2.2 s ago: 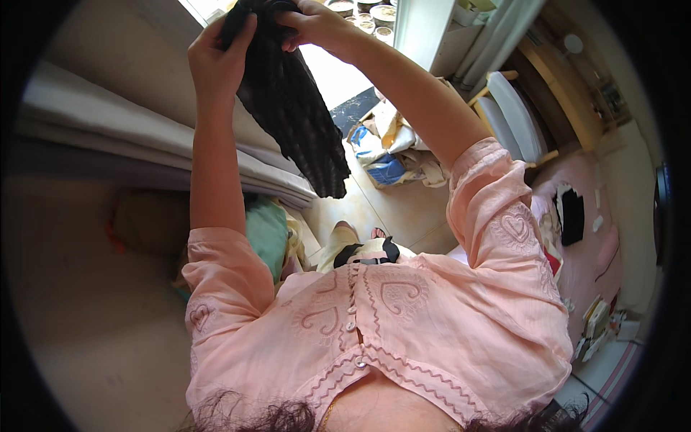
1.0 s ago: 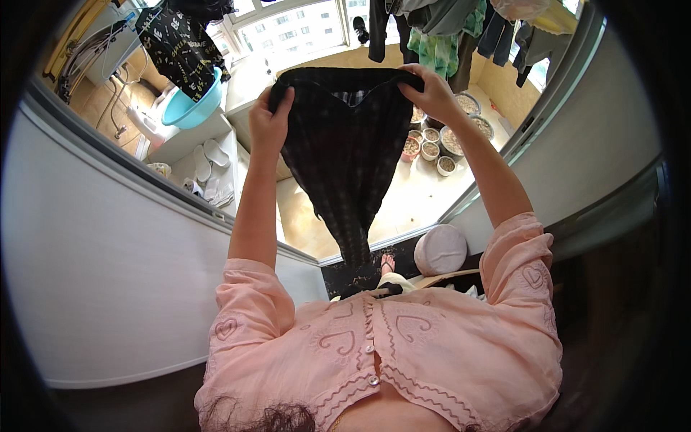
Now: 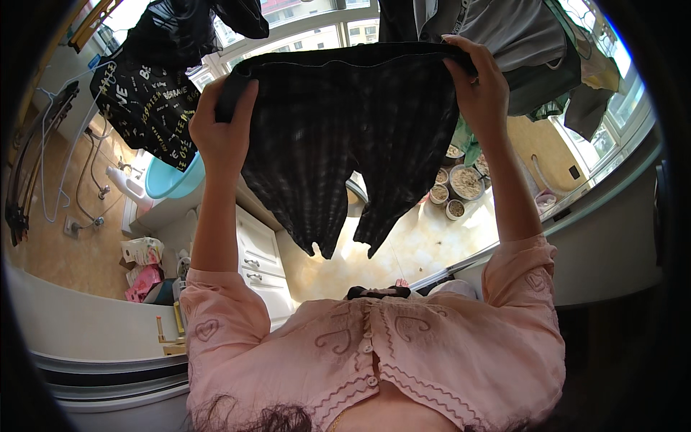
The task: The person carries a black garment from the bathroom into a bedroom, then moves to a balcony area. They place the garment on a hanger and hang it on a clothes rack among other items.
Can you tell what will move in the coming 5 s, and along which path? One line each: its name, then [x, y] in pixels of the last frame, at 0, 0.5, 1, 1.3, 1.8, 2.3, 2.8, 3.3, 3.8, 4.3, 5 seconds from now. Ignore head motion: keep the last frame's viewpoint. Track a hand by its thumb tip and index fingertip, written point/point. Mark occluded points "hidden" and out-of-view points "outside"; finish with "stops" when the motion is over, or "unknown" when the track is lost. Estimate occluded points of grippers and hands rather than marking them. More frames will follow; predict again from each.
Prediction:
black plaid shorts: [345, 135] [340, 148] [351, 173] [361, 191] [374, 189] [370, 198] [376, 200] [378, 216] [371, 228] [377, 213] [376, 202]
left hand: [258, 91]/[243, 87] [261, 105]/[254, 103] [312, 135]/[309, 132] [356, 144]/[353, 127] [350, 174]/[350, 172] [351, 184]/[343, 181] [351, 184]/[340, 177] [371, 197]/[374, 191] [369, 202]/[371, 199] [361, 217]/[364, 211] [369, 207]/[352, 215]
right hand: [440, 68]/[440, 51] [414, 87]/[415, 73] [404, 118]/[402, 114] [352, 164]/[353, 150] [374, 159]/[373, 160] [380, 168]/[379, 161] [376, 174]/[378, 171] [365, 191]/[369, 179] [365, 198]/[361, 190] [379, 178]/[377, 172] [382, 167]/[377, 164]

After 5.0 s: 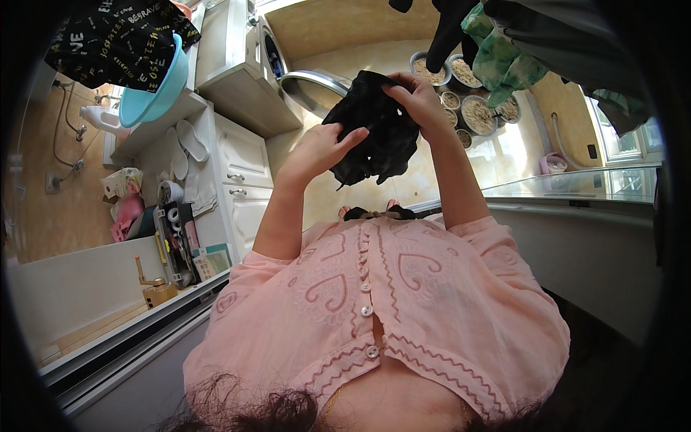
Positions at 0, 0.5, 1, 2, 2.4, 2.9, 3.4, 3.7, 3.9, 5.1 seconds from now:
black plaid shorts: [374, 127] [381, 139] [382, 139] [377, 141] [369, 142] [344, 138] [341, 127] [351, 124] [361, 119] [333, 92]
left hand: [364, 133]/[343, 138] [373, 147]/[348, 145] [365, 138]/[357, 138] [357, 122]/[339, 101] [306, 105]/[302, 99] [315, 109]/[306, 93] [266, 115]/[251, 106] [284, 109]/[270, 105] [303, 116]/[286, 106] [227, 43]/[234, 26]
right hand: [385, 88]/[381, 83] [386, 94]/[381, 91] [379, 94]/[375, 92] [371, 103]/[367, 101] [406, 85]/[402, 84] [408, 141]/[404, 125] [411, 83]/[403, 69] [413, 83]/[403, 74] [425, 68]/[418, 61] [458, 37]/[447, 9]

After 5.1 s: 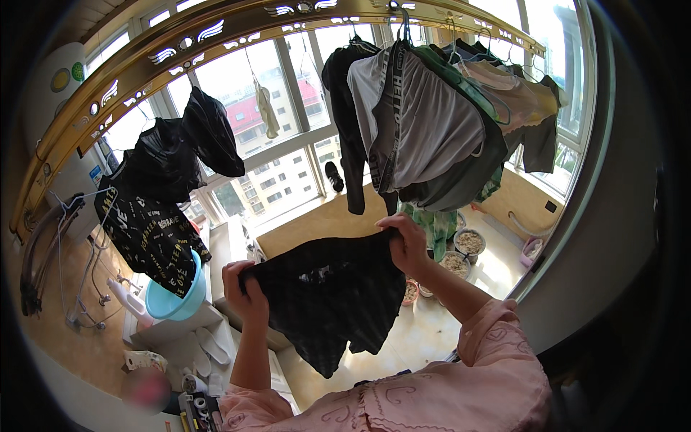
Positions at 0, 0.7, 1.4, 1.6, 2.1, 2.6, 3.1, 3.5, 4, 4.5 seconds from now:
black plaid shorts: [326, 298] [345, 297] [371, 320] [369, 314] [358, 309] [343, 308] [335, 309] [324, 311] [327, 313] [330, 304]
left hand: [254, 271]/[258, 259] [271, 268]/[278, 262] [353, 270]/[348, 258] [341, 257]/[335, 253] [314, 276]/[309, 262] [278, 255]/[276, 261] [308, 246]/[304, 250] [309, 252]/[302, 253] [253, 304]/[252, 298] [263, 286]/[272, 286]
right hand: [389, 233]/[376, 219] [380, 242]/[372, 240] [353, 255]/[346, 249] [360, 262]/[357, 240] [386, 258]/[378, 253] [388, 258]/[387, 251] [397, 274]/[396, 265] [346, 287]/[342, 277] [344, 256]/[341, 249] [369, 250]/[372, 241]

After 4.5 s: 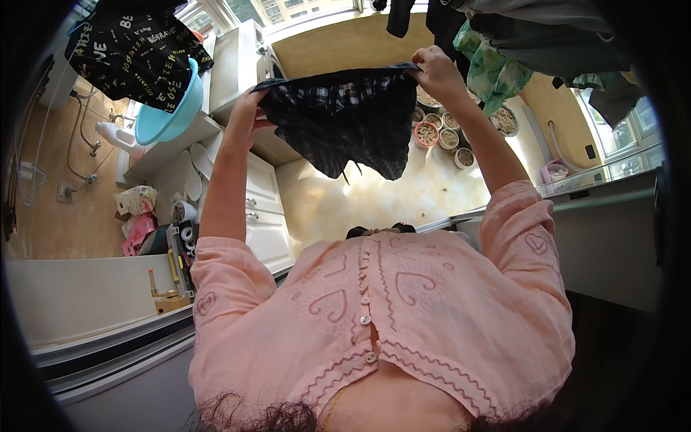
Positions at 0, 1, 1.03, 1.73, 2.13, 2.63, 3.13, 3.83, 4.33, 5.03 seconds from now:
black plaid shorts: [345, 119] [327, 112] [332, 114] [290, 95] [289, 93] [298, 98] [296, 118] [315, 137] [336, 134] [335, 149]
blue wire hanger: hidden hidden hidden hidden hidden outside [362, 44] [350, 79] [366, 93] [322, 66]
left hand: [264, 87]/[276, 89] [247, 66]/[253, 67] [254, 61]/[260, 63] [248, 31]/[249, 31] [240, 49]/[239, 48] [252, 53]/[248, 52] [256, 57]/[260, 58] [286, 68]/[286, 80] [309, 76]/[308, 83] [311, 116]/[305, 103]
right hand: [409, 69]/[414, 60] [389, 59]/[381, 45] [389, 63]/[381, 51] unknown

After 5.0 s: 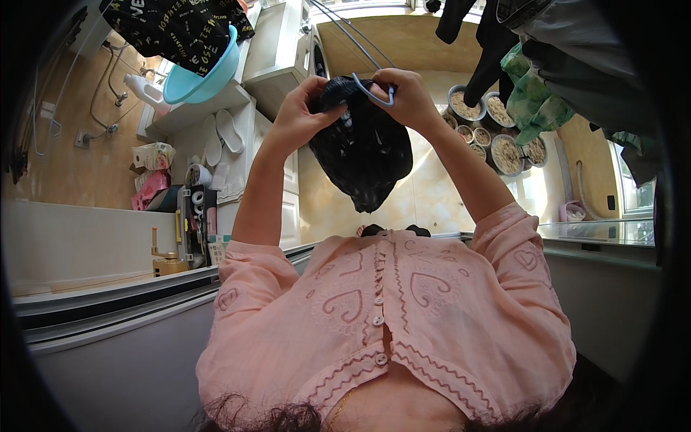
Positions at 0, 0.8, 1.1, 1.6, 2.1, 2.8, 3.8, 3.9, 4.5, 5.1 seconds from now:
black plaid shorts: [361, 145] [358, 134] [341, 151] [353, 155] [373, 135] [367, 114] [360, 146] [363, 142] [338, 146] [345, 136]
blue wire hanger: [363, 58] [397, 53] [450, 126] [446, 130] [441, 131] [462, 117] [428, 71] [433, 73] [328, 66] [336, 70]
left hand: [343, 107]/[339, 93] [316, 85]/[333, 83] [313, 84]/[324, 81] [352, 114]/[345, 94] [392, 110]/[372, 58] [311, 50]/[314, 44] [331, 69]/[321, 68] [336, 68]/[327, 67] [250, 103]/[249, 99] [258, 101]/[259, 93]
right hand: [370, 88]/[374, 85] [400, 69]/[403, 48] [480, 123]/[465, 118] [440, 126]/[427, 121] [443, 104]/[428, 100] [480, 95]/[464, 89] [415, 137]/[410, 128] [405, 133]/[395, 119] [404, 102]/[404, 95] [428, 76]/[429, 68]

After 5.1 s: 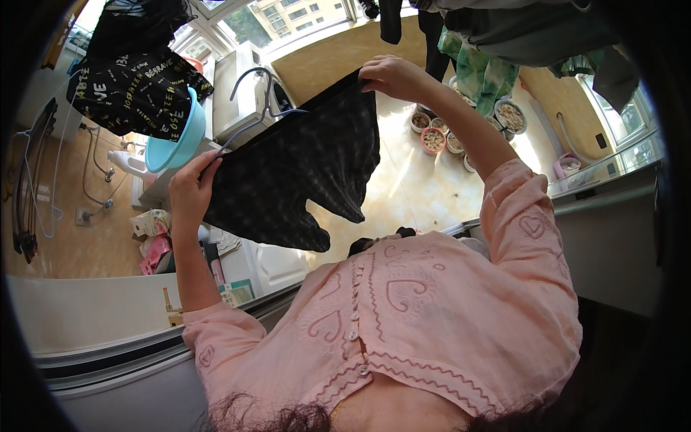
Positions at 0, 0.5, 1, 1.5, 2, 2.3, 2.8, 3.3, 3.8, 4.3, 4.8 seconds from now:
black plaid shorts: [302, 168] [309, 147] [311, 153] [313, 162] [316, 157] [317, 154] [317, 152] [317, 153] [305, 161] [315, 138] [308, 133]
blue wire hanger: [270, 114] [253, 98] [266, 91] [302, 102] [277, 105] [268, 101] [256, 98] [275, 98] [307, 75] [331, 40] [343, 34]
left hand: [218, 159]/[217, 152] [204, 151]/[203, 145] [209, 140]/[208, 135] [244, 148]/[244, 139] [218, 155]/[216, 145] [214, 157]/[211, 149] [207, 158]/[205, 151] [224, 152]/[220, 146] [235, 130]/[224, 109] [220, 133]/[222, 129] [234, 130]/[236, 125]
right hand: [366, 86]/[364, 78] [388, 36]/[385, 28] [366, 106]/[365, 101] [385, 105]/[393, 86] [384, 101]/[376, 77] [389, 90]/[383, 70] [389, 81]/[377, 71] [393, 72]/[398, 49] [363, 63]/[365, 60] [396, 37]/[394, 36] [410, 40]/[408, 38]

